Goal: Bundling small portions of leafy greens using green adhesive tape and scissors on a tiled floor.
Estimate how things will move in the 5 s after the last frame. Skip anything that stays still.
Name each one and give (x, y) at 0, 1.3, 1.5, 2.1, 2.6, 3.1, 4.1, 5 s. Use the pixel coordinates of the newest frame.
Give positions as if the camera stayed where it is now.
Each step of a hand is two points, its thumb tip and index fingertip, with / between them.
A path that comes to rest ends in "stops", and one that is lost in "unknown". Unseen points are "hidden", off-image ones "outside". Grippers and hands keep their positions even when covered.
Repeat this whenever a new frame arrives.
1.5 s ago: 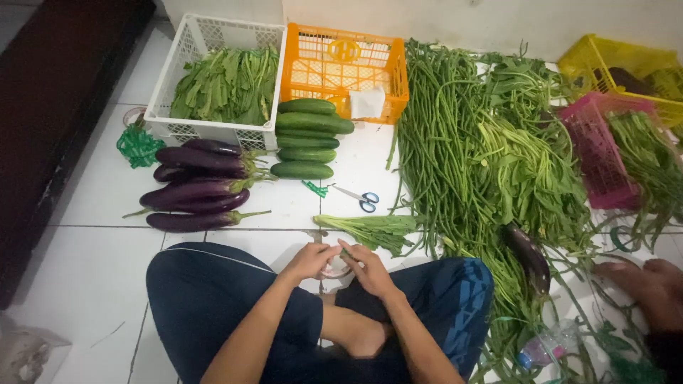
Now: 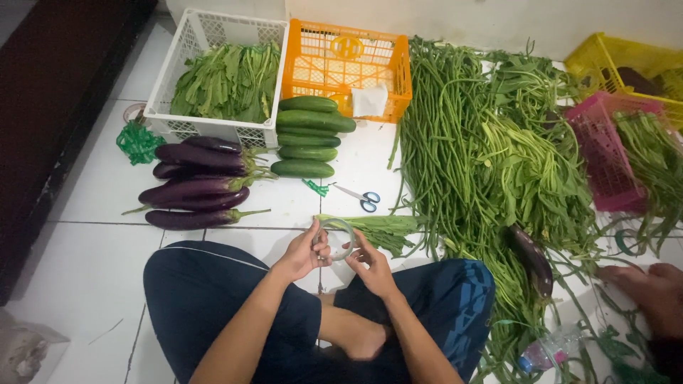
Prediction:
roll of green adhesive tape: (335, 239) (337, 240) (342, 243) (343, 245) (344, 261) (352, 259) (350, 249) (340, 249)
left hand: (314, 215)/(323, 239) (344, 254)/(331, 233) (340, 247)/(333, 245) (333, 242)/(338, 226) (346, 263)/(346, 238) (352, 281)/(344, 238) (337, 258)/(332, 238) (343, 266)/(328, 234)
right hand: (346, 259)/(354, 229) (361, 243)/(359, 233) (355, 249)/(356, 230) (357, 247)/(360, 236) (360, 250)/(354, 238) (363, 247)/(361, 240) (361, 257)/(364, 237) (348, 264)/(358, 237)

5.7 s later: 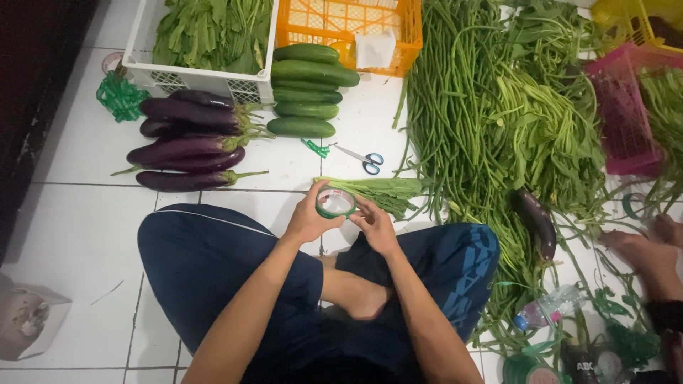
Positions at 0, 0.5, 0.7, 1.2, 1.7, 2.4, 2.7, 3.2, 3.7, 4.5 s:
roll of green adhesive tape: (335, 203) (350, 217) (352, 221) (363, 225) (361, 221) (350, 202) (350, 200) (343, 204) (347, 208) (340, 206)
left hand: (346, 219)/(327, 181) (356, 238)/(344, 183) (358, 245)/(346, 187) (350, 248)/(352, 206) (349, 240)/(349, 202) (343, 218)/(334, 186) (346, 215)/(335, 186) (345, 217)/(331, 194) (342, 205)/(335, 207) (334, 194)/(334, 184)
right hand: (351, 218)/(357, 197) (367, 206)/(365, 196) (359, 208)/(357, 199) (369, 226)/(360, 201) (373, 210)/(362, 197) (359, 224)/(365, 193) (358, 218)/(365, 193) (358, 214)/(361, 199) (354, 212)/(359, 189) (350, 219)/(344, 220)

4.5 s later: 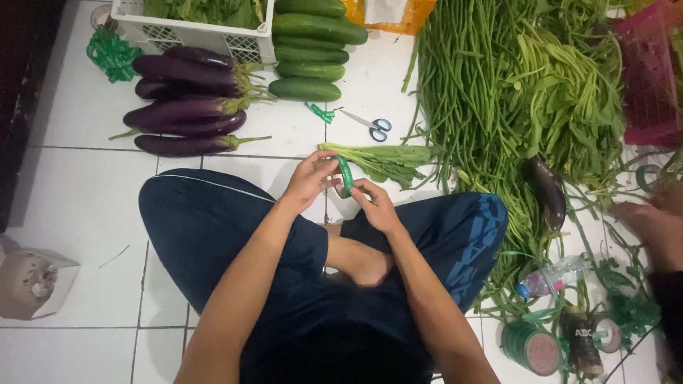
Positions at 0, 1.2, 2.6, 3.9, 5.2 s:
roll of green adhesive tape: (343, 176) (352, 171) (360, 173) (359, 180) (351, 170)
left hand: (337, 163)/(337, 153) (351, 190)/(345, 162) (360, 190)/(358, 176) (355, 187)/(356, 180) (362, 188)/(340, 157)
right hand: (353, 189)/(347, 191) (357, 184)/(355, 178) (360, 184)/(362, 182) (378, 170)/(371, 163) (362, 182)/(362, 170)

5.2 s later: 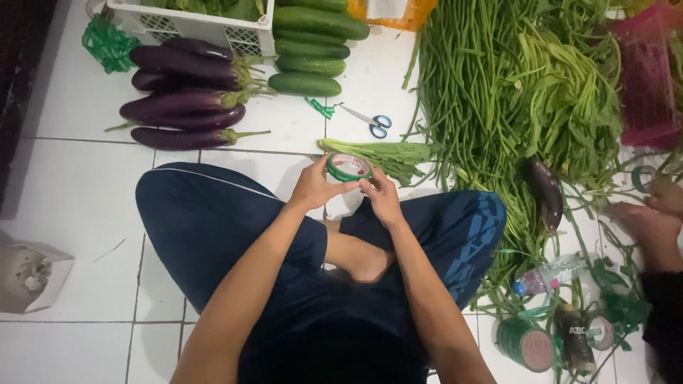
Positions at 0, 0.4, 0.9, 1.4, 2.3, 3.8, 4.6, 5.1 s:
roll of green adhesive tape: (349, 169) (348, 168) (346, 170) (356, 181) (341, 190) (349, 192) (358, 191) (349, 190)
left hand: (360, 187)/(338, 155) (358, 185)/(338, 156) (359, 182)/(336, 161) (355, 186)/(355, 165) (343, 178)/(344, 157) (346, 177)/(349, 175) (366, 218)/(359, 162) (353, 210)/(354, 162)
right hand: (360, 180)/(360, 168) (359, 180)/(359, 170) (359, 181)/(354, 176) (368, 177)/(365, 182) (357, 185)/(360, 177) (363, 176)/(372, 176) (366, 177)/(370, 172) (362, 176)/(357, 174)

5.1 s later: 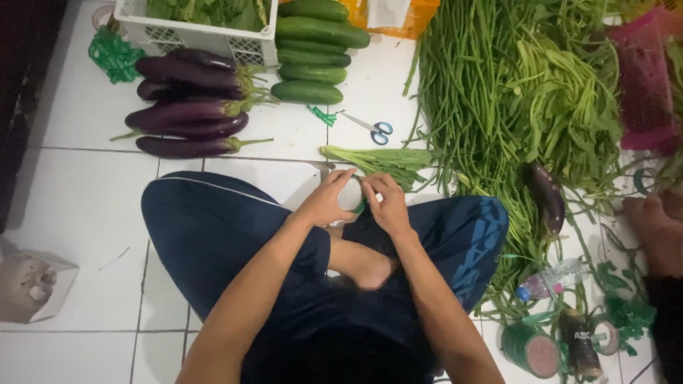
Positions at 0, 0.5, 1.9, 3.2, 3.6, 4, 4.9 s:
left hand: (355, 216)/(355, 168) (353, 221)/(357, 176) (364, 208)/(353, 205) (365, 197)/(364, 178) (363, 197)/(364, 177) (361, 206)/(365, 178) (360, 208)/(366, 178)
right hand: (364, 182)/(359, 180) (373, 191)/(372, 190) (382, 183)/(383, 182) (382, 190)/(379, 159) (373, 184)/(370, 168) (382, 166)/(376, 161) (379, 169)/(379, 166)

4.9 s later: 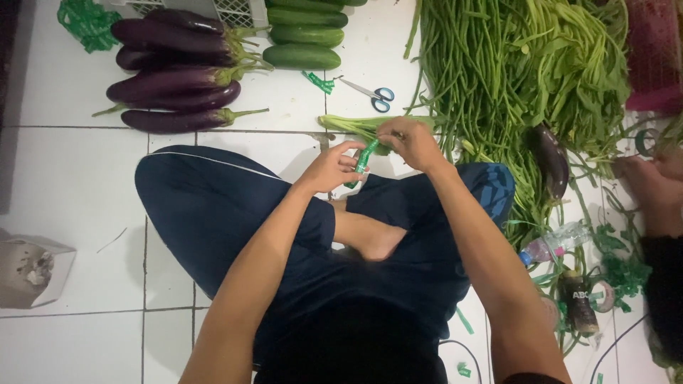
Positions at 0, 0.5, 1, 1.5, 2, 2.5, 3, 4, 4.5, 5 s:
roll of green adhesive tape: (356, 169) (353, 169) (353, 167) (356, 167) (358, 156) (357, 156) (359, 152) (356, 145) stops
blue-handled scissors: (370, 94) (370, 94) (370, 94) (370, 94) (370, 94) (370, 94) (370, 94) (377, 85) (415, 139) (405, 149)
left hand: (362, 179)/(366, 147) (358, 178)/(360, 152) (359, 175)/(360, 151) (362, 172)/(358, 142) (362, 174)/(360, 141) (362, 161)/(359, 140) (366, 167)/(366, 142) (364, 159)/(358, 134) stops
right hand: (381, 137)/(381, 134) (378, 140)/(380, 140) (378, 135)/(380, 133) (378, 127)/(378, 126) (372, 123)/(371, 120) (367, 124)/(364, 120) (367, 118)/(368, 113) (391, 97)/(393, 89) (424, 152)/(424, 139) (418, 160)/(415, 148)

